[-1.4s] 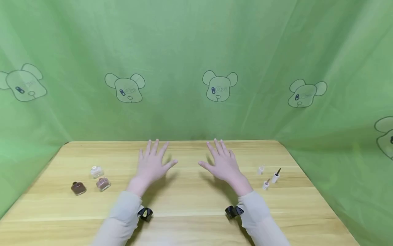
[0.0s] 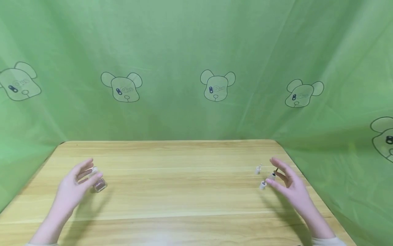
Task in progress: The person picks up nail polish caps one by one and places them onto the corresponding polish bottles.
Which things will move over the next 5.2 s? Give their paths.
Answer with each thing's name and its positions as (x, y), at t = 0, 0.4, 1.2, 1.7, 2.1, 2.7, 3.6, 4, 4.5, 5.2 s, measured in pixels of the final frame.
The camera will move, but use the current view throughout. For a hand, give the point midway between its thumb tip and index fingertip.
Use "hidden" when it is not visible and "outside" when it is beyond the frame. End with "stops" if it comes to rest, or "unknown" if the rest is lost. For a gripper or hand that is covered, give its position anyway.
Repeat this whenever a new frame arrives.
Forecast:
mauve nail polish bottle: (99, 185) (99, 185) (99, 185) (103, 186) (104, 186) (105, 180) (127, 167) (139, 164) (153, 162) (175, 167)
white cap with mauve brush: (263, 185) (263, 185) (263, 185) (263, 185) (263, 186) (254, 185) (233, 176) (224, 175) (214, 169) (206, 162)
left hand: (108, 164) (111, 170) (114, 180) (116, 184) (117, 184) (120, 177) (141, 165) (153, 162) (167, 161) (187, 167)
right hand: (279, 169) (277, 173) (273, 180) (270, 183) (268, 183) (260, 182) (239, 176) (231, 175) (221, 169) (212, 161)

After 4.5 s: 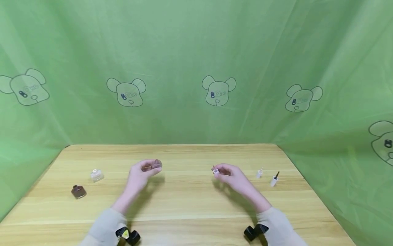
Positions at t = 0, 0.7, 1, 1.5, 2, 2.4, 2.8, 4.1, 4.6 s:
mauve nail polish bottle: (156, 165) (177, 170) (182, 176) (187, 182) (188, 183) (188, 184) (189, 184) stops
white cap with mauve brush: (216, 172) (207, 165) (208, 167) (210, 169) (204, 173) (203, 174) (202, 176) (196, 185) (195, 180)
left hand: (169, 164) (189, 170) (195, 176) (199, 182) (200, 183) (201, 183) (202, 184) (204, 189) (203, 187)
right hand: (223, 172) (214, 164) (214, 166) (215, 169) (211, 173) (209, 174) (209, 176) (204, 185) (205, 177)

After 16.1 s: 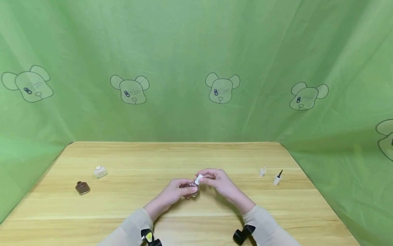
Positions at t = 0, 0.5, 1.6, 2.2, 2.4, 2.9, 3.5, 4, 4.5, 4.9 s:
mauve nail polish bottle: (194, 188) (195, 188) (195, 188) (195, 189) (195, 188) (185, 174) (165, 151) (152, 148) (147, 152) (148, 154)
white cap with mauve brush: (199, 179) (199, 179) (198, 179) (198, 180) (197, 179) (186, 166) (165, 144) (151, 142) (147, 146) (148, 148)
left hand: (207, 186) (207, 187) (207, 187) (207, 188) (208, 186) (198, 172) (177, 150) (163, 147) (159, 151) (160, 152)
right hand: (207, 177) (207, 176) (207, 174) (207, 175) (209, 173) (235, 169) (280, 166) (305, 161) (301, 165) (295, 171)

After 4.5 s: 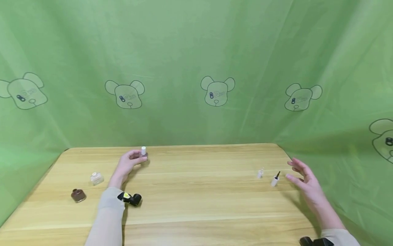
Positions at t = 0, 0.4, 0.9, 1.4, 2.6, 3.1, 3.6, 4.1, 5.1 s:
white cap with dark brown brush: (274, 181) (274, 181) (274, 181) (274, 181) (275, 181) (275, 181) (275, 181) (275, 181) (275, 172)
left hand: (156, 155) (157, 156) (157, 157) (157, 157) (149, 163) (147, 177) (138, 170) (101, 166) (90, 187)
right hand: (298, 166) (292, 171) (288, 176) (286, 177) (283, 180) (284, 181) (283, 180) (282, 180) (282, 170)

